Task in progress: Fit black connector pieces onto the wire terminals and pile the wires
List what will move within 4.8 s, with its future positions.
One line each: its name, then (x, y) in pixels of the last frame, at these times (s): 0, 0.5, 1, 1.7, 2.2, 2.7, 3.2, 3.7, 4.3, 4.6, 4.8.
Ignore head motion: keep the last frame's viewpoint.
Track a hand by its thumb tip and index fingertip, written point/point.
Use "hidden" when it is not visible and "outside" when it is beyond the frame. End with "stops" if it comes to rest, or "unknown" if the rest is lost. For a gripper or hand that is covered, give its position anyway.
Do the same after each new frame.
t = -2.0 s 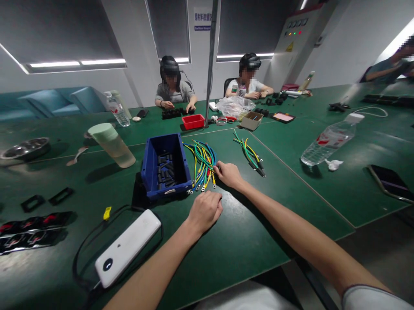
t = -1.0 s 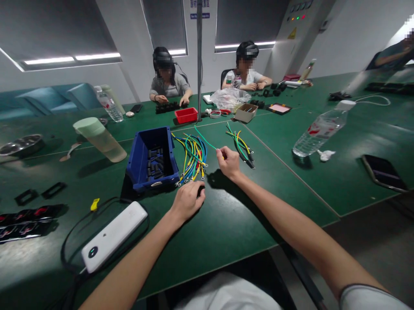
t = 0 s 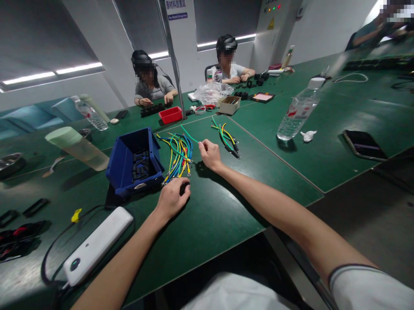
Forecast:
green-yellow wire with ring terminal: (193, 139) (199, 145) (199, 146) (204, 136) (209, 136) (209, 138) (209, 137) (214, 144) (220, 152) stops
black connector sleeve: (184, 187) (184, 187) (185, 188) (179, 182) (178, 181) (180, 183) (181, 183) (181, 178) stops
left hand: (188, 187)/(190, 183) (188, 188)/(190, 184) (189, 188)/(190, 184) (185, 183)/(187, 178) (185, 182)/(185, 175) (187, 183)/(186, 176) (187, 183)/(186, 177) (185, 179)/(186, 176) stops
right hand: (199, 143)/(201, 150) (208, 150)/(209, 159) (207, 149)/(208, 158) (199, 159)/(202, 164) (196, 162)/(199, 163) (196, 163)/(199, 163) (194, 165)/(197, 165) (192, 169)/(197, 166) (192, 169)/(198, 168) (190, 171)/(198, 169) (189, 172)/(198, 170)

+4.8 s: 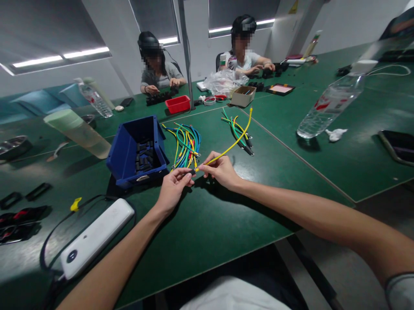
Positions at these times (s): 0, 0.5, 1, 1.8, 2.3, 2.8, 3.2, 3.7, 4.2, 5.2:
green-yellow wire with ring terminal: (235, 144) (236, 144) (236, 143) (228, 145) (231, 146) (229, 146) (230, 144) (227, 141) (227, 142) (225, 138)
black connector sleeve: (191, 173) (191, 172) (192, 173) (192, 166) (196, 164) (198, 165) (199, 165) (199, 166) stops
left hand: (193, 174)/(192, 171) (191, 180)/(194, 170) (192, 179)/(196, 170) (193, 171)/(195, 162) (197, 168)/(198, 160) (199, 171)/(201, 162) (197, 172)/(201, 163) (198, 171)/(202, 162) (199, 171)/(202, 162) (200, 175)/(202, 166)
right hand: (198, 167)/(207, 166) (199, 167)/(206, 165) (199, 169)/(206, 166) (196, 167)/(200, 164) (202, 162)/(204, 160) (203, 162)/(204, 161) (203, 162)/(203, 161) (202, 164)/(203, 157) (202, 164)/(203, 157) (202, 164)/(204, 153)

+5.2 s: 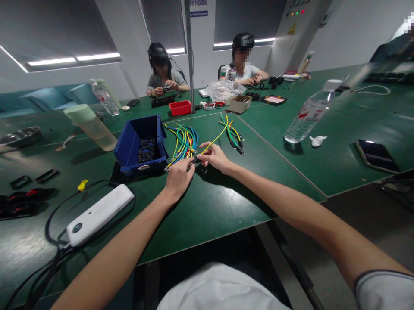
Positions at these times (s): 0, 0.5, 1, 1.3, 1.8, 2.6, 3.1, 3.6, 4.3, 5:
green-yellow wire with ring terminal: (219, 136) (219, 136) (220, 132) (215, 128) (212, 126) (210, 125) (212, 127) (216, 123) (222, 119) (229, 113)
black connector sleeve: (193, 161) (192, 159) (194, 159) (195, 159) (198, 158) (199, 160) (204, 159) (210, 153) (217, 149) (225, 146)
left hand: (195, 166)/(197, 159) (194, 163)/(195, 160) (199, 164)/(197, 162) (199, 164)/(198, 161) (200, 166)/(199, 158) (201, 168)/(201, 160) (200, 168)/(202, 162) (192, 166)/(196, 161) (168, 152)/(158, 150) (173, 154)/(159, 158)
right hand: (197, 157)/(200, 148) (196, 154)/(198, 148) (196, 155)/(197, 144) (196, 155)/(199, 141) (198, 155)/(199, 140) (198, 158)/(197, 142) (201, 155)/(202, 141) (209, 149)/(209, 142) (217, 145)/(217, 139) (225, 141)/(225, 135)

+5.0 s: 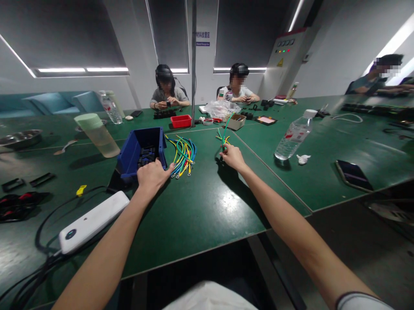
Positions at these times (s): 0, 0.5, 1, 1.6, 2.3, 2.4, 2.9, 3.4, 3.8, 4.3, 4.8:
green-yellow wire with ring terminal: (226, 130) (230, 129) (232, 130) (231, 132) (231, 133) (231, 133) (229, 139) (229, 140) (225, 144) stops
black connector sleeve: hidden hidden (159, 161) (158, 159) (152, 154) stops
left hand: (173, 164)/(159, 167) (169, 161)/(159, 163) (164, 159)/(160, 158) (162, 159)/(161, 157) (154, 158)/(152, 153) (152, 158)/(151, 153) (153, 158)/(151, 154) (149, 158)/(148, 152) (147, 156)/(143, 153) (150, 156)/(146, 156) (152, 157)/(149, 158)
right hand: (221, 154)/(221, 149) (225, 153)/(226, 149) (227, 152)/(229, 150) (227, 153)/(228, 151) (229, 152)/(229, 149) (231, 152)/(230, 149) (232, 154)/(231, 152) stops

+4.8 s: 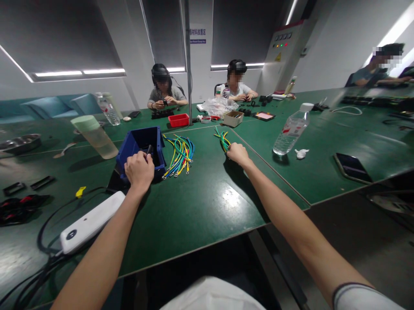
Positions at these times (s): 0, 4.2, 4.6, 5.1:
black connector sleeve: (149, 151) hidden (194, 178) (184, 170)
green-yellow wire with ring terminal: hidden (181, 137) (191, 127) (212, 128)
right hand: (230, 154)/(229, 152) (191, 148)/(192, 146) (201, 142)/(198, 145) (210, 142)/(204, 149)

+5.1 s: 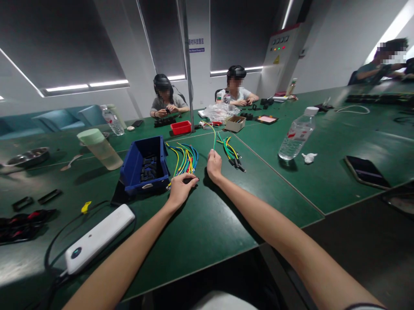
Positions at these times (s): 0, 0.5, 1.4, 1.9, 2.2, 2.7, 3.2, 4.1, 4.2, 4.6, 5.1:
green-yellow wire with ring terminal: (215, 136) (210, 147) (225, 151) stops
right hand: (213, 150)/(207, 157) (211, 160)/(204, 170) (205, 162)/(205, 170) (204, 163)/(203, 169) (203, 163)/(203, 169) (201, 165)/(200, 171) (202, 164)/(202, 168) (198, 167)/(199, 171) stops

